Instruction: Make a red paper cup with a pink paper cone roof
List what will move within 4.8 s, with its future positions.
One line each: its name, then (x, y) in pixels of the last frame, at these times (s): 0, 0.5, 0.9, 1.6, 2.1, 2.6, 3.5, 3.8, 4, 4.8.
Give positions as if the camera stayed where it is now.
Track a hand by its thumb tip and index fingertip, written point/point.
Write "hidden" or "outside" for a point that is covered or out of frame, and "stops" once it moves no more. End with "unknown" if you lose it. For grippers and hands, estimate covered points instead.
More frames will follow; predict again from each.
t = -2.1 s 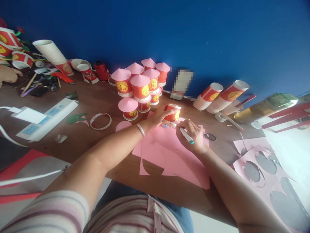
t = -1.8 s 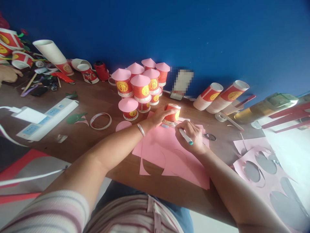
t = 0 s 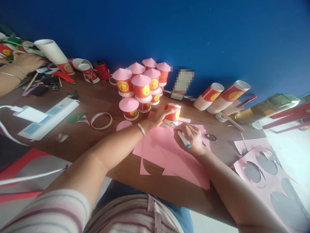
white marker with teal end: (184, 139) (186, 140) (184, 140) (184, 140) (184, 139) (186, 139) (186, 124) (182, 124) (182, 124) (183, 130)
right hand: (179, 129)/(177, 134) (181, 130)/(179, 135) (178, 130)/(175, 134) (178, 130)/(175, 134) (179, 129)/(175, 133) (179, 129)/(176, 133) (184, 121)/(181, 118) (180, 123)/(177, 118) (178, 123)/(176, 118) (177, 125)/(174, 120)

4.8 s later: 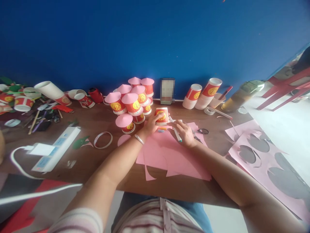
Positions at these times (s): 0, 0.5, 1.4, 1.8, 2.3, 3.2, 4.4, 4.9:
white marker with teal end: (176, 131) (179, 137) (179, 136) (179, 136) (180, 136) stops
left hand: (164, 113)/(167, 113) (164, 113)/(167, 113) (166, 115)/(168, 115) (167, 115)/(168, 115) (167, 116)/(168, 116) stops
right hand: (170, 129)/(166, 125) (172, 130)/(169, 132) (171, 131)/(170, 134) (171, 130)/(171, 132) stops

